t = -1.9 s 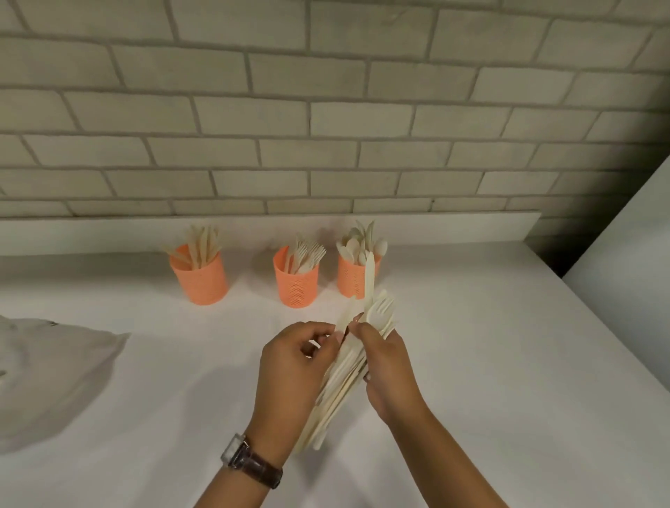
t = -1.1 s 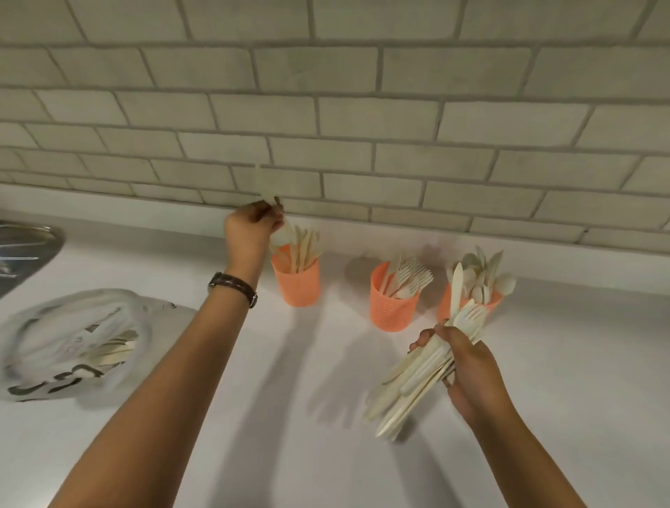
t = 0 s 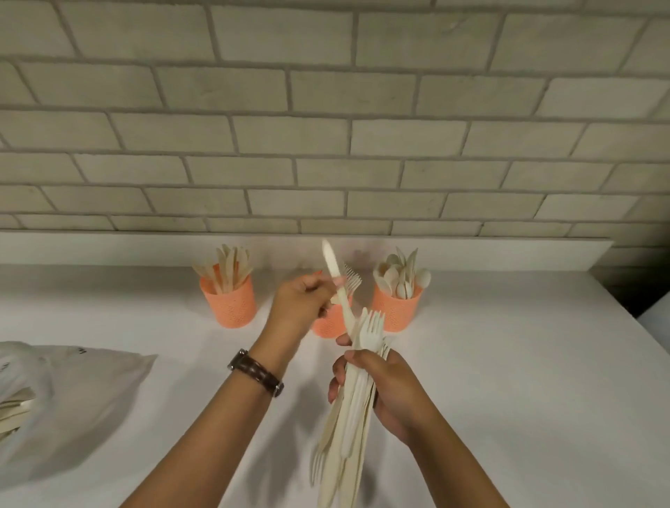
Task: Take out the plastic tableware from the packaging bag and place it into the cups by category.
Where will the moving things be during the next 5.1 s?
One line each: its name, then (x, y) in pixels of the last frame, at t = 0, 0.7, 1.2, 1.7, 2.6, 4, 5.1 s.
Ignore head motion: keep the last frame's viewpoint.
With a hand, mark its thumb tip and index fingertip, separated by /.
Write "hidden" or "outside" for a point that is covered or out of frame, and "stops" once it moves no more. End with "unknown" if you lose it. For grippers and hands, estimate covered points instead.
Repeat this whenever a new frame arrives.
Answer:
bunch of plastic cutlery: (353, 408) (359, 371) (367, 374) (371, 385) (375, 387) (387, 370) (386, 381)
plastic knife: (339, 285) (225, 262) (191, 244) hidden hidden hidden hidden
plastic fork: hidden hidden hidden (381, 327) (357, 340) (323, 284) (323, 284)
left hand: (341, 280)/(344, 285) (222, 256)/(236, 257) (205, 264)/(213, 258) (365, 326)/(362, 328) (360, 337)/(365, 336) (398, 367)/(387, 353) (363, 357)/(386, 363)
right hand: (347, 357)/(337, 345) (361, 323)/(354, 315) (369, 328)/(363, 321) (365, 323)/(361, 322) (361, 313)/(356, 329) (396, 297)/(393, 306) (424, 298)/(392, 327)

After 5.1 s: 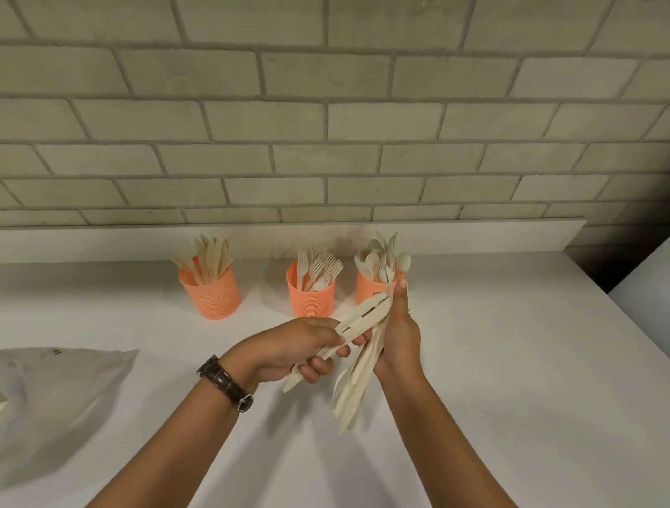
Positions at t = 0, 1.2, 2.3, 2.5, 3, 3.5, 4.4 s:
bunch of plastic cutlery: (366, 361) (313, 343) (366, 359) (364, 357) (363, 355) (380, 349) (360, 356)
few plastic knives: (340, 335) (187, 257) hidden hidden hidden hidden hidden
few plastic knives: hidden hidden hidden hidden (351, 356) (352, 331) (249, 286)
left hand: (343, 340)/(366, 344) (199, 259)/(177, 250) (349, 355)/(368, 343) (343, 350)/(365, 340) (363, 339)/(374, 355) (352, 340)/(364, 354) (253, 301)/(268, 288)
right hand: (402, 279)/(371, 309) (314, 274)/(311, 292) (382, 299)/(379, 307) (386, 291)/(373, 300) (391, 294)/(365, 302) (417, 282)/(381, 290) (355, 294)/(357, 301)

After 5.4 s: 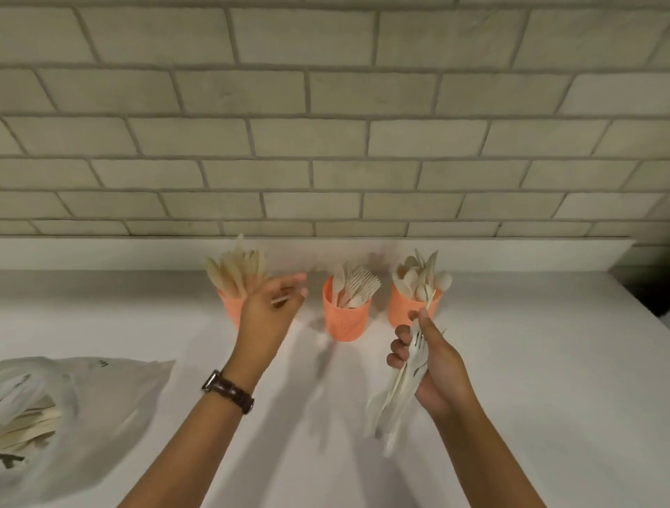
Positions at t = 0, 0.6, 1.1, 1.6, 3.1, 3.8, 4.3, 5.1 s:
bunch of plastic cutlery: (406, 379) (416, 350) (426, 346) (428, 356) (439, 346) (420, 360) (431, 357) (430, 355)
plastic fork: hidden (411, 356) (401, 354) (336, 254) hidden hidden hidden hidden
pair of plastic forks: hidden hidden hidden hidden (422, 353) (385, 307) (337, 247) (331, 272)
left hand: (304, 292)/(307, 277) (418, 362)/(403, 363) (401, 352)/(403, 355) (334, 249)/(329, 244) (403, 394)/(419, 367) (379, 326)/(394, 328) (350, 257)/(349, 246) (334, 284)/(329, 290)
right hand: (417, 310)/(407, 316) (423, 312)/(416, 316) (435, 315)/(427, 316) (452, 315)/(448, 318) (488, 319)/(439, 323) (465, 321)/(448, 332) (448, 325)/(447, 315) (444, 322)/(441, 312)

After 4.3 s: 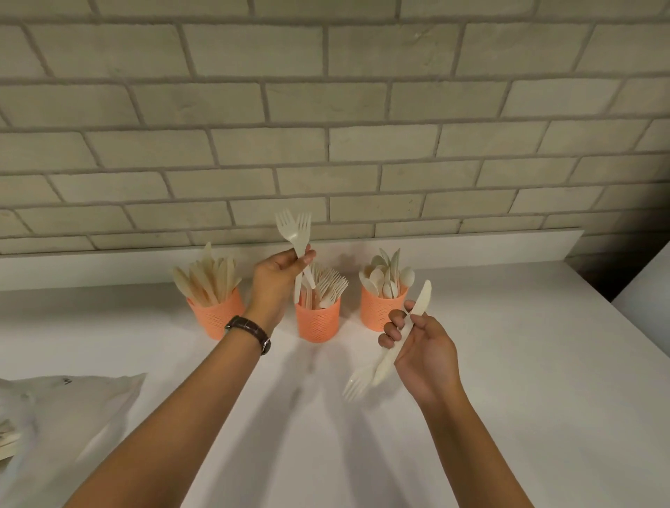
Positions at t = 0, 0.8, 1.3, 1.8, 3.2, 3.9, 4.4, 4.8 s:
translucent plastic bag: (58, 432) (58, 432) (58, 432) (58, 432) (58, 432) (88, 425) (106, 419) (108, 418)
pair of plastic forks: (300, 249) (299, 274) hidden hidden hidden hidden hidden hidden
plastic fork: (375, 369) (373, 368) (369, 370) (328, 348) hidden hidden hidden hidden
left hand: (313, 258)/(312, 247) (303, 286)/(298, 292) (339, 336)/(353, 313) (338, 351)/(340, 341) outside outside outside outside
right hand: (407, 317)/(405, 307) (403, 315)/(400, 305) (398, 310)/(394, 297) (392, 324)/(378, 316) (191, 277)/(214, 254) (32, 447)/(19, 405) (47, 427)/(53, 411) (38, 446)/(27, 424)

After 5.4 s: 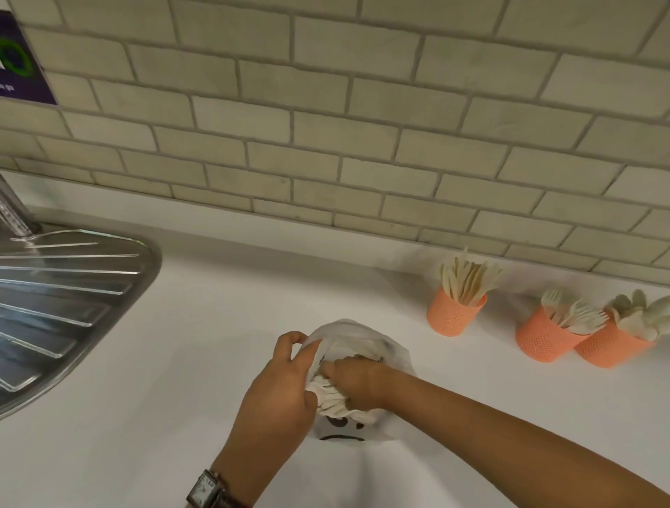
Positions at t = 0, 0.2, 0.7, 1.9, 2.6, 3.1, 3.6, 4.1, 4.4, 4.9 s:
translucent plastic bag: (354, 381) (349, 380) (343, 379) (337, 370) (333, 358) stops
bunch of plastic cutlery: (335, 396) (332, 393) (330, 367) (440, 296) (642, 404) outside outside outside outside outside
few plastic knives: hidden hidden hidden hidden hidden outside outside (491, 258) (473, 282) hidden
left hand: (302, 385)/(323, 332) (295, 380)/(316, 330) (270, 388)/(309, 327) (304, 353)/(307, 318) (543, 385)/(554, 375) outside outside (501, 266)/(495, 265) (485, 294)/(463, 281) outside
right hand: (347, 399)/(329, 373) (347, 397)/(341, 380) (350, 372)/(331, 364) (414, 338)/(410, 301) (592, 399)/(570, 374) outside outside (661, 380)/(661, 389) (661, 379)/(661, 392) outside/(658, 386)

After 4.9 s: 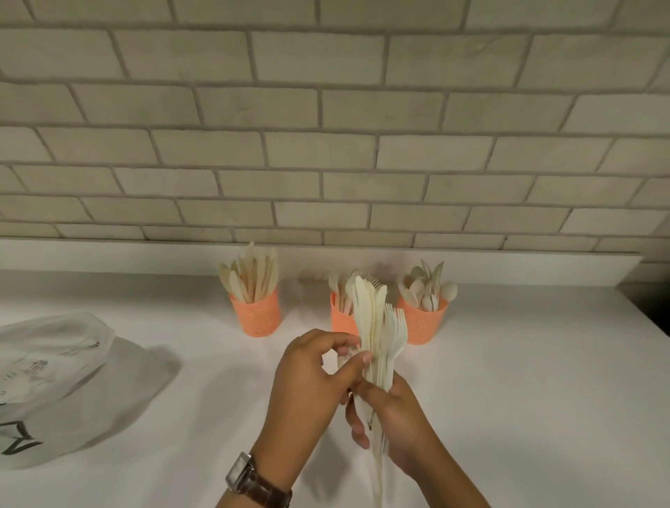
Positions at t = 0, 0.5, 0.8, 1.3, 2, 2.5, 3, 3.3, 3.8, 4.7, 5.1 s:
bunch of plastic cutlery: (377, 361) (368, 367) (374, 369) (379, 373) (397, 355) (390, 361) (383, 375) (380, 383) (396, 371) (447, 377) (510, 396)
few plastic knives: hidden (350, 333) (351, 331) (332, 319) (241, 255) (249, 277) hidden hidden hidden hidden hidden
plastic knife: hidden hidden hidden (376, 325) (395, 317) (387, 322) (372, 334) (354, 317) (239, 272) hidden hidden
white plastic spoon: hidden hidden hidden hidden (374, 370) (368, 373) (359, 383) (353, 390) (379, 369) (405, 369) (419, 272)
left hand: (368, 353)/(364, 343) (359, 339)/(367, 341) (359, 340)/(368, 333) (340, 315)/(344, 310) (251, 258)/(247, 259) (269, 292)/(233, 270) (379, 337)/(372, 337) (357, 313)/(358, 317) (239, 269)/(234, 270) (383, 331)/(384, 324) (409, 246)/(412, 244)
right hand: (349, 373)/(332, 363) (337, 377)/(333, 386) (350, 367)/(332, 396) (361, 359)/(337, 394) (378, 350)/(359, 376) (370, 353)/(354, 375) (357, 360)/(343, 392) (352, 363)/(339, 398) (382, 353)/(356, 359) (425, 357)/(400, 358) (487, 369)/(460, 366)

